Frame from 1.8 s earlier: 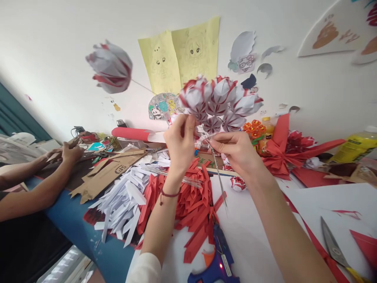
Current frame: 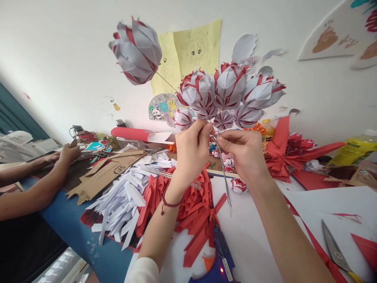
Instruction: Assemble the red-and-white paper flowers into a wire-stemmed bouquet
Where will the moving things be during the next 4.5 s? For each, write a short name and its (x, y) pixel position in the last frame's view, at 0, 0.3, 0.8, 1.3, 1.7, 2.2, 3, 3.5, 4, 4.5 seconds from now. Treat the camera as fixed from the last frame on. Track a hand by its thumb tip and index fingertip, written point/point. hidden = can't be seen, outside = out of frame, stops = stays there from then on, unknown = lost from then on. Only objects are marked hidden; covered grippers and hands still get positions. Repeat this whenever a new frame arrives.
bouquet of red-and-white paper flowers: (229, 97) (228, 97) (234, 89) (234, 87) (234, 87) (234, 87) (234, 89) (231, 91) (229, 95) (227, 96)
single paper flower on wire stem: (136, 52) (135, 55) (108, 73) (97, 79) (100, 67) (98, 85) (106, 70) (101, 46) (111, 56) (134, 48)

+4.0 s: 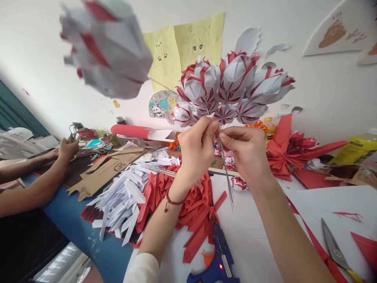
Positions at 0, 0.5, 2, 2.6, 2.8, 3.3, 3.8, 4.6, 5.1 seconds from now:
bouquet of red-and-white paper flowers: (231, 90) (229, 92) (233, 90) (237, 92) (233, 89) (239, 87) (245, 79) (247, 78) (242, 85)
single paper flower on wire stem: (108, 47) (133, 39) (144, 29) (155, 30) (146, 23) (118, 57) (71, 34) (45, 63) (47, 171)
left hand: (220, 121)/(219, 135) (221, 122)/(216, 138) (219, 124)/(207, 142) (226, 128)/(210, 146) (221, 125)/(209, 144) (219, 122)/(211, 140) (223, 125)/(215, 142) (224, 127)/(217, 142) (223, 128)/(222, 141)
right hand: (216, 135)/(219, 141) (216, 136)/(219, 142) (214, 137)/(214, 142) (218, 137)/(220, 143) (215, 135)/(219, 138) (218, 135)/(224, 139) (221, 132)/(225, 139) stops

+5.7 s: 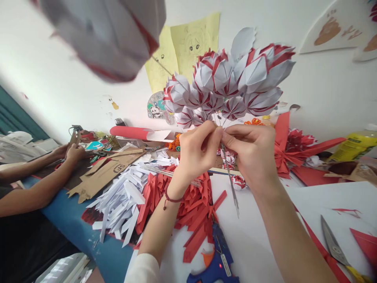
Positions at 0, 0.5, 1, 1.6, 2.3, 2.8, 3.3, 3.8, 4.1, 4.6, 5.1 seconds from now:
bouquet of red-and-white paper flowers: (227, 86) (231, 84) (235, 80) (222, 87) (221, 87) (223, 87) (227, 84) (228, 87) (226, 89) (231, 82) (229, 77)
single paper flower on wire stem: (105, 33) (48, 66) (76, 42) (86, 33) (91, 39) (96, 36) (84, 36) (111, 36) (120, 37) (109, 35) (46, 86)
left hand: (224, 130)/(217, 145) (214, 126)/(211, 140) (219, 126)/(210, 141) (216, 124)/(204, 143) (217, 124)/(207, 142) (219, 125)/(209, 143) (216, 124)/(207, 144) (215, 125)/(205, 142) (213, 124)/(205, 141) (212, 124)/(209, 139) (215, 124)/(212, 142)
right hand: (216, 131)/(222, 143) (215, 130)/(220, 141) (218, 132)/(221, 140) (215, 133)/(219, 142) (216, 133)/(221, 143) (217, 133)/(222, 142) (218, 132)/(223, 144) (215, 133)/(218, 137) (215, 132)/(216, 135) (217, 131)/(216, 133) (214, 135)/(216, 138)

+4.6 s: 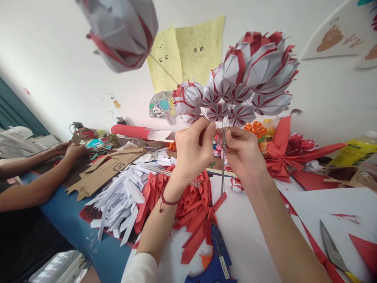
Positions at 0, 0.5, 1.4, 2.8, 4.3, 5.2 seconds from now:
bouquet of red-and-white paper flowers: (239, 83) (238, 77) (245, 75) (246, 87) (241, 87) (237, 92)
single paper flower on wire stem: (121, 31) (57, 78) (57, 60) hidden (134, 39) (119, 36)
left hand: (218, 124)/(213, 139) (221, 124)/(217, 142) (221, 126)/(216, 143) (230, 135)/(221, 151) (226, 128)/(219, 144) (226, 130)/(222, 142)
right hand: (222, 131)/(220, 133) (220, 135)/(220, 139) (222, 132)/(223, 139) (224, 128)/(228, 141) (225, 134)/(229, 141) (223, 136)/(225, 143)

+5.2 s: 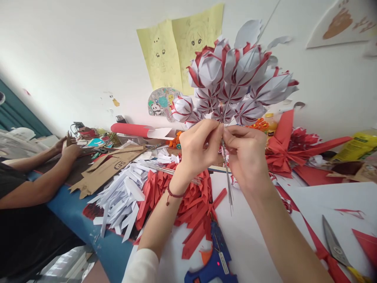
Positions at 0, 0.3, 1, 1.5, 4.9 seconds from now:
bouquet of red-and-white paper flowers: (234, 85) (238, 81) (234, 80) (248, 81) hidden
single paper flower on wire stem: (104, 26) (99, 25) (103, 159) (122, 123) (151, 103)
left hand: (224, 126)/(220, 138) (222, 121)/(218, 132) (213, 113)/(209, 131) (212, 120)/(208, 135) (196, 129)/(199, 141)
right hand: (221, 132)/(223, 139) (221, 126)/(220, 130) (217, 126)/(216, 127) (227, 117)/(228, 121) unknown

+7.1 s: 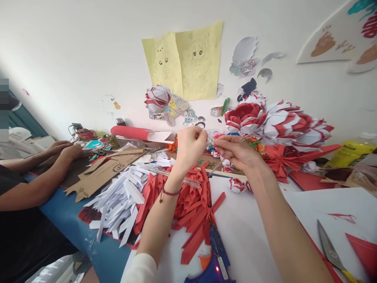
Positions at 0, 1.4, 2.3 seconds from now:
single paper flower on wire stem: (158, 100) (154, 109) (159, 108)

